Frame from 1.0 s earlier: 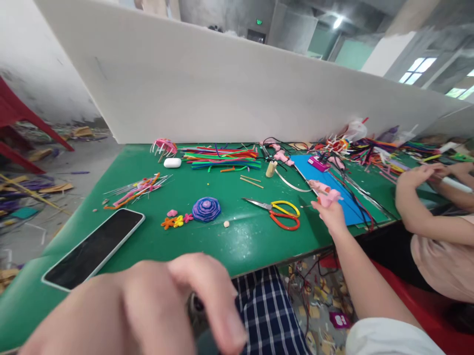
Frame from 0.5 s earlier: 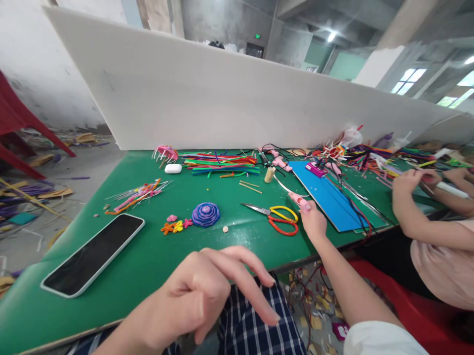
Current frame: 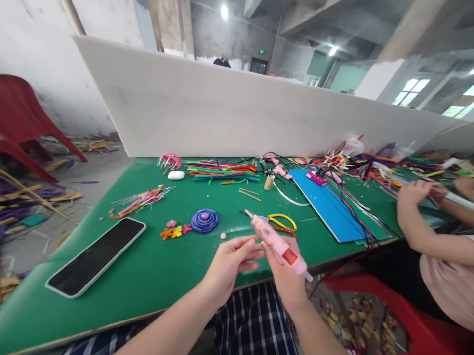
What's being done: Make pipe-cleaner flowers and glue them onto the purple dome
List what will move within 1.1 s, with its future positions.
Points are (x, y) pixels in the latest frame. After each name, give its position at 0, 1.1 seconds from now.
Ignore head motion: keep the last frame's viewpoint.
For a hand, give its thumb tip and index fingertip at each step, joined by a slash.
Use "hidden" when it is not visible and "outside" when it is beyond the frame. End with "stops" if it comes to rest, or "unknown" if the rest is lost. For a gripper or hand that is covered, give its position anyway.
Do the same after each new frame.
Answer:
pink hot glue gun: (280, 247) (322, 210)
left hand: (256, 240)/(258, 238) (148, 197)/(147, 198)
right hand: (268, 241)/(273, 238) (310, 216)/(311, 217)

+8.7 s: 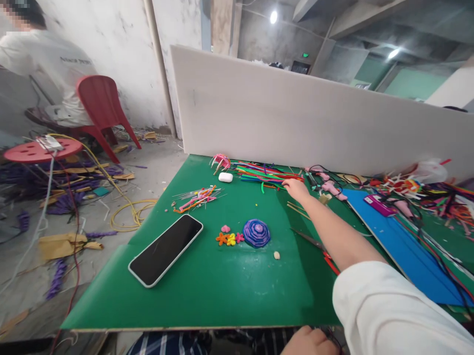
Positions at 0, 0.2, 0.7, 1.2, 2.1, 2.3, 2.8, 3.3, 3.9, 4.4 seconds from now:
pink hot glue gun: hidden hidden (361, 251) (363, 254) (372, 272) (366, 270) (367, 270) (363, 276) (376, 280) (379, 282)
right hand: (285, 186)/(282, 186) (305, 197)/(303, 196) (364, 259)/(360, 253) (357, 267)/(360, 254) (363, 270)/(357, 277) (357, 268)/(355, 281) (358, 270)/(360, 284) (344, 279)/(353, 299) (364, 288)/(354, 282) (367, 290)/(368, 306)

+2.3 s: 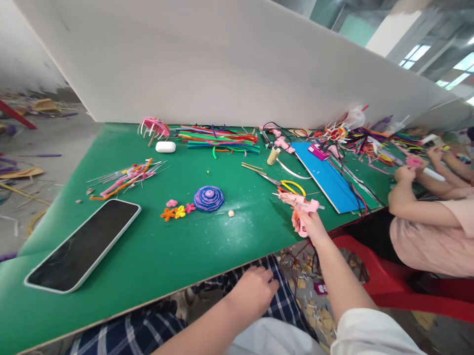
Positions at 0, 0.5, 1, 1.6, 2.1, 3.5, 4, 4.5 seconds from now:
pink hot glue gun: (301, 206) (301, 206) (297, 211) (305, 212) (306, 212) (279, 198) stops
left hand: (271, 292)/(271, 293) (272, 298)/(273, 296) stops
right hand: (294, 207)/(294, 216) (295, 208)/(297, 217) (285, 218)/(291, 230) (296, 220)/(291, 218) (297, 221)/(298, 232) (267, 206)/(276, 213) stops

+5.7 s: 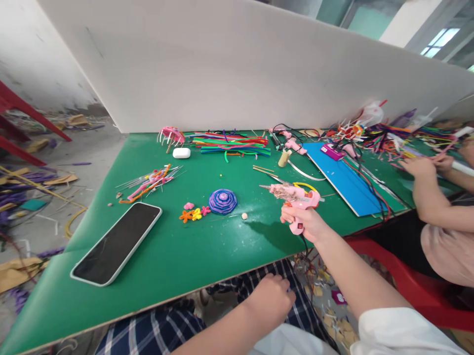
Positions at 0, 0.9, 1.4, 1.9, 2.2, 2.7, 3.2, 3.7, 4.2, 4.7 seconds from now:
pink hot glue gun: (297, 198) (297, 199) (302, 191) (291, 180) (288, 178) (289, 179) (288, 185) (313, 180) (326, 183) (325, 197)
left hand: (288, 307)/(286, 303) (288, 309)/(285, 306) (286, 309)/(284, 306) (285, 215)/(298, 201) (282, 175)/(294, 163) (281, 177)/(299, 162) (279, 181)/(293, 169) (246, 199)/(254, 180) (247, 215)/(255, 206) (247, 224)/(254, 217)
right hand: (282, 208)/(289, 216) (284, 208)/(284, 212) (297, 202)/(294, 200) (292, 193)/(305, 194) (292, 190)/(303, 188) (297, 190)/(301, 189) (293, 194)/(302, 192) (309, 191)/(318, 196) (322, 199)/(334, 205) (321, 210)/(323, 216)

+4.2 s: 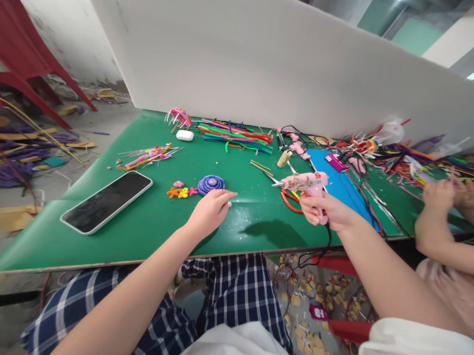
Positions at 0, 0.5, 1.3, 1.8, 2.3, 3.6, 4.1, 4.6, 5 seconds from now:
pink hot glue gun: (310, 185) (307, 200) (330, 201) stops
scissors with red and yellow handles: (287, 193) (287, 193) (287, 193) (287, 193) (287, 193) (283, 191) (287, 182) (336, 171) (344, 169)
yellow pipe-cleaner flower: (183, 192) (183, 192) (183, 192) (183, 192) (183, 192) (182, 175) (183, 180) stops
left hand: (227, 202)/(238, 196) (227, 211)/(236, 207) (204, 194)/(207, 174) (219, 194)/(221, 166) (182, 183)/(182, 174) (186, 170)/(183, 176) (211, 156)/(207, 154) (264, 166)/(264, 166) (271, 164)/(269, 166)
right hand: (301, 200)/(312, 208) (299, 212)/(301, 218) (317, 204)/(321, 205) (320, 201)/(326, 212) (296, 193)/(295, 192) (286, 197)/(290, 195) (290, 190)/(291, 184) (341, 180)/(319, 176) (352, 176)/(328, 173)

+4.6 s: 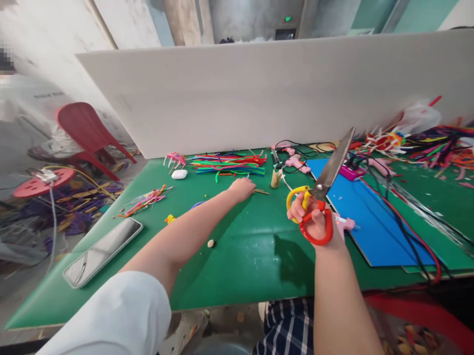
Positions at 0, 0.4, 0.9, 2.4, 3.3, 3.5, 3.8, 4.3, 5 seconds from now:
scissors with red and yellow handles: (320, 191) (331, 188) (248, 225) (305, 202) (245, 236) (230, 263) (217, 276) (224, 281) (222, 281)
short wooden stick: (259, 190) (256, 184) (210, 231) (258, 200) (181, 266) (162, 280) (170, 294) (180, 294) (177, 287)
left hand: (253, 191)/(254, 190) (254, 190)/(254, 192) (204, 231)/(204, 213) (255, 195)/(256, 194) (172, 286)/(183, 270) (134, 321)/(152, 317) (125, 339)/(155, 332) (140, 338)/(171, 309) (146, 331)/(171, 330)
right hand: (316, 208)/(296, 202) (326, 202)/(306, 197) (234, 250)/(244, 219) (290, 205)/(295, 200) (233, 254)/(238, 242) (217, 297)/(226, 263) (209, 328)/(212, 263) (212, 309)/(226, 263) (210, 308)/(230, 275)

